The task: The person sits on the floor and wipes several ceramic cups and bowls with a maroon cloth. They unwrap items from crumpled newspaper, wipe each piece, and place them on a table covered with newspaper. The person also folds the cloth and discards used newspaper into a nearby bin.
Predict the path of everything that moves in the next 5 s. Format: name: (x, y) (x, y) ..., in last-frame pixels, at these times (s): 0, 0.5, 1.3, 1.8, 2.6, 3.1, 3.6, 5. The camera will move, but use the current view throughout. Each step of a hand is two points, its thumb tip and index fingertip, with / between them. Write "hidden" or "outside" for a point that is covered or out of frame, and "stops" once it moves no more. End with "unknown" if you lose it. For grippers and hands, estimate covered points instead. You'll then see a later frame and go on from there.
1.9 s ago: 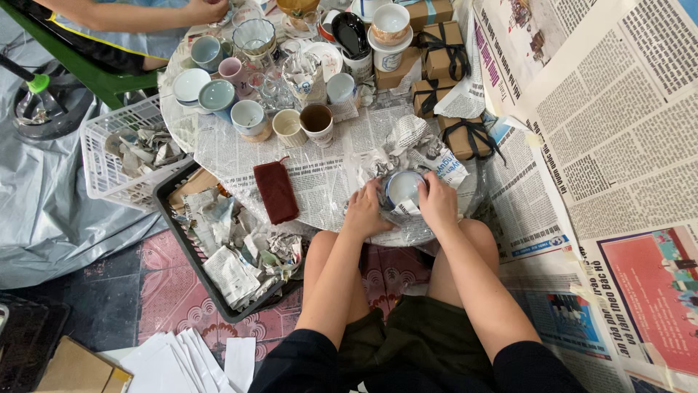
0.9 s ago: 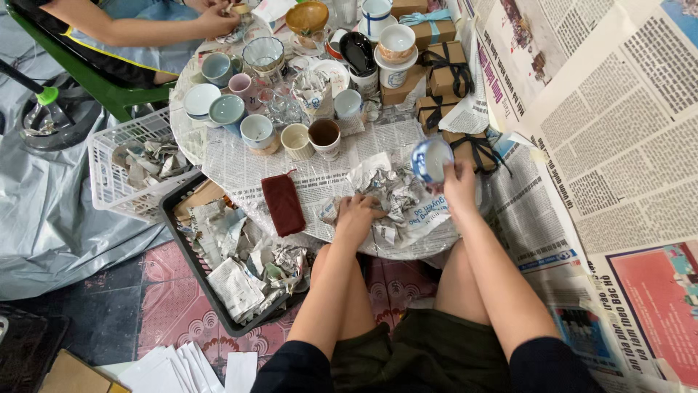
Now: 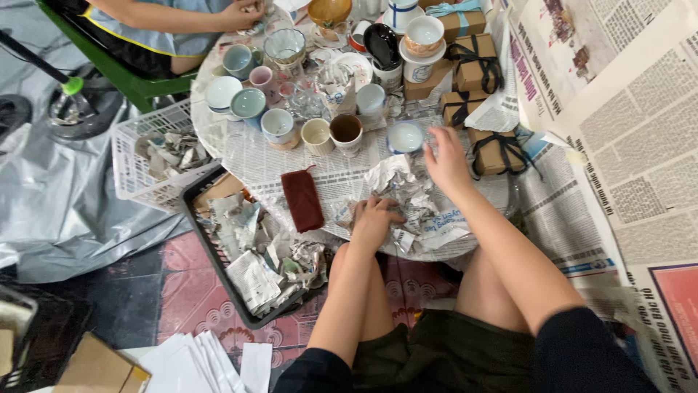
crumpled newspaper sheet with blue lettering: (408, 202) (416, 196) (434, 182) (432, 188) (428, 179) (458, 174) (419, 185) (412, 195)
left hand: (387, 222)/(403, 221) (403, 204)/(392, 175) (426, 207)/(427, 193) (426, 220)/(415, 192) (407, 187)/(394, 179) (424, 216)/(419, 191) (426, 204)/(406, 176) (412, 192)/(401, 172)
right hand: (423, 144)/(430, 128) (410, 221)/(419, 205) (430, 239)/(443, 204) (433, 203)/(440, 184) (429, 202)/(428, 184) (460, 189)/(471, 177) (428, 211)/(427, 194) (426, 203)/(418, 189)

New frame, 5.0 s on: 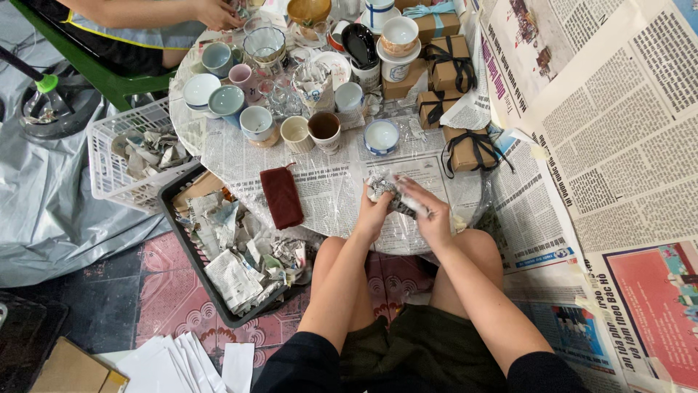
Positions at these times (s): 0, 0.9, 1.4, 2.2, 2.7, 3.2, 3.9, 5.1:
crumpled newspaper sheet with blue lettering: (393, 192) (373, 187) (393, 190) (305, 240) (273, 275) (280, 278) (293, 270) (285, 267)
left hand: (392, 189)/(382, 171) (372, 180)/(380, 176) (399, 194)/(398, 182) (290, 243)/(283, 239) (255, 270)/(246, 277) (278, 271)/(273, 274) (288, 263)/(266, 273) (299, 256)/(265, 264)
right hand: (406, 201)/(398, 187) (385, 230)/(380, 216) (394, 210)/(395, 193) (329, 238)/(334, 211) (284, 291)/(263, 275) (288, 280)/(281, 261) (319, 265)/(320, 243) (298, 270)/(288, 259)

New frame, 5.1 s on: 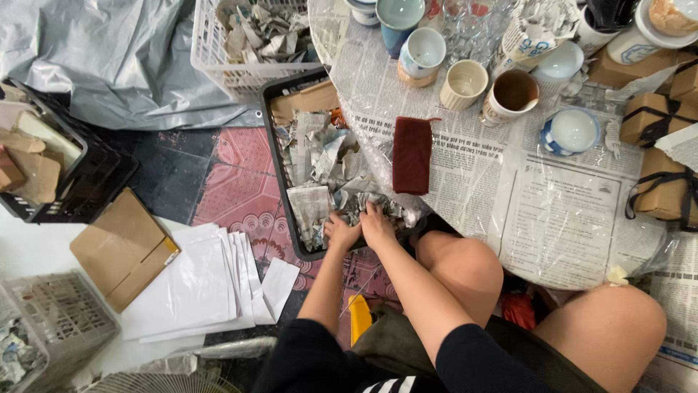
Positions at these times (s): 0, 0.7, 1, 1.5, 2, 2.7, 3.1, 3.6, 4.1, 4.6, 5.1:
small blue and white ceramic bowl: (569, 132) (569, 132) (569, 132) (569, 132) (569, 132) (569, 132) (548, 127) (499, 178) (504, 179) (509, 175) (509, 175)
crumpled newspaper sheet with blue lettering: (352, 212) (351, 216) (345, 224) (343, 222) (340, 222) hidden hidden hidden hidden hidden hidden
maroon cloth: (412, 155) (412, 155) (412, 155) (412, 155) (412, 155) (412, 155) (412, 155) (405, 151) (483, 176) (539, 283) (636, 306)
left hand: (371, 208)/(332, 200) (361, 210)/(334, 192) (340, 223)/(329, 206) (353, 220)/(343, 213) (351, 226)/(332, 209) (384, 185)/(382, 173) (467, 176)/(467, 161) (391, 142)/(364, 129) (435, 150)/(426, 133) (480, 208)/(496, 202) (480, 188)/(469, 168)
right hand: (366, 222)/(359, 206) (362, 219)/(358, 200) (360, 230)/(346, 199) (344, 235)/(339, 221) (342, 235)/(346, 225) (498, 185)/(498, 165) (509, 143)/(526, 129) (484, 201)/(494, 192) (506, 203)/(511, 188) (533, 233)/(526, 226) (627, 261)/(624, 234)

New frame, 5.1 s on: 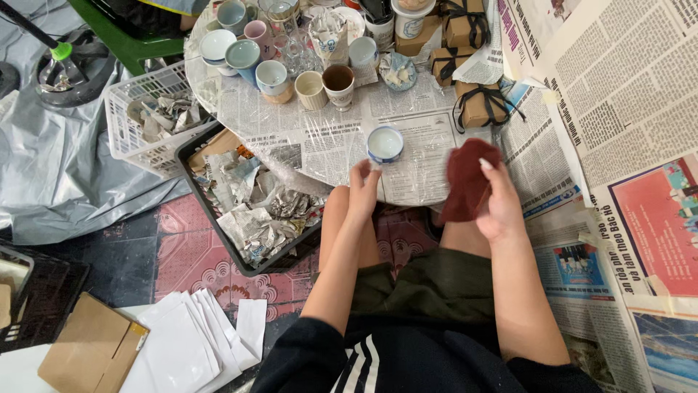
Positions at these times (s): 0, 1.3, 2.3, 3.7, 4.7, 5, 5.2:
small blue and white ceramic bowl: (384, 144) (404, 159) (403, 171) (403, 174) (414, 148) (409, 157) (410, 161)
maroon cloth: (469, 180) (424, 168) (435, 162) (439, 184) (442, 162) (440, 144) (440, 151)
left hand: (376, 163)/(367, 153) (394, 161)/(395, 139) (394, 154)/(404, 141) (371, 167)/(398, 151) (405, 159)/(403, 155) (398, 165)/(403, 173) (400, 175)/(394, 184)
right hand: (486, 165)/(479, 149) (400, 181)/(399, 158) (400, 195)/(398, 169) (447, 159)/(431, 132) (434, 144)/(443, 120) (429, 153)/(435, 124) (431, 152)/(428, 127)

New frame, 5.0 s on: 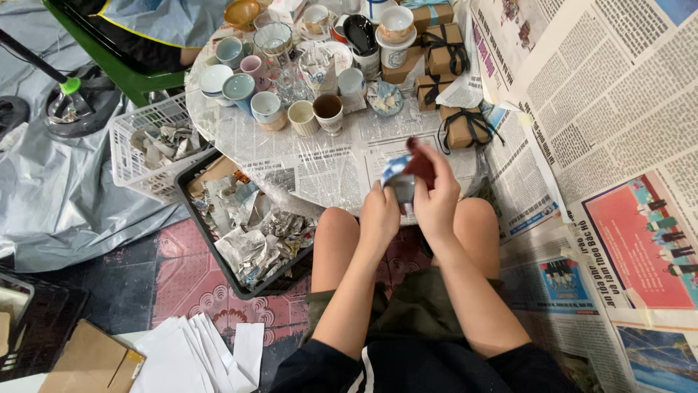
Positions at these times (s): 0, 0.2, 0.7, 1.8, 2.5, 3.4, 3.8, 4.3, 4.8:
small blue and white ceramic bowl: (399, 178) (400, 182) (398, 184) (392, 176) (395, 178) (365, 171) (347, 168) stops
maroon cloth: (420, 167) (422, 173) (418, 173) (412, 183) (417, 181) (402, 203) (420, 188) (418, 184) (409, 183)
left hand: (389, 186)/(395, 193) (392, 195)/(387, 204) (388, 194)/(385, 208) (389, 188)/(398, 210) (392, 189)/(397, 203) (353, 180)/(360, 196) (341, 169)/(354, 188) (341, 171)/(334, 195) (408, 166)/(403, 161)
right hand: (417, 174)/(421, 147) (419, 173)/(415, 149) (419, 178)/(416, 154) (408, 172)/(413, 156) (412, 173)/(417, 158) (418, 185)/(408, 181) (448, 174)/(431, 164) (448, 173)/(434, 163) (429, 168)/(411, 162)

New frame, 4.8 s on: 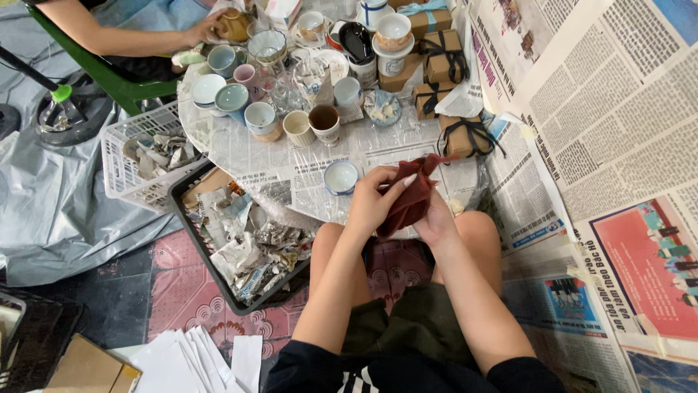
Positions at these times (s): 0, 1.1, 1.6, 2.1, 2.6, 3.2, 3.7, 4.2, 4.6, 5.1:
left hand: (407, 178)/(402, 172) (386, 191)/(379, 187) (399, 218)/(394, 211) (403, 221)/(391, 192) (400, 212)/(394, 178) (403, 230)/(398, 203) (390, 198)/(386, 189) (389, 198)/(382, 189) (380, 183)/(376, 176) (385, 191)/(377, 179)
right hand: (428, 177)/(409, 170) (428, 188)/(438, 180) (415, 200)/(432, 186) (421, 194)/(419, 177) (415, 175)/(422, 159) (427, 186)/(430, 175) (429, 202)/(426, 187) (412, 192)/(424, 168) (422, 179)/(426, 167) (401, 207)/(404, 190)

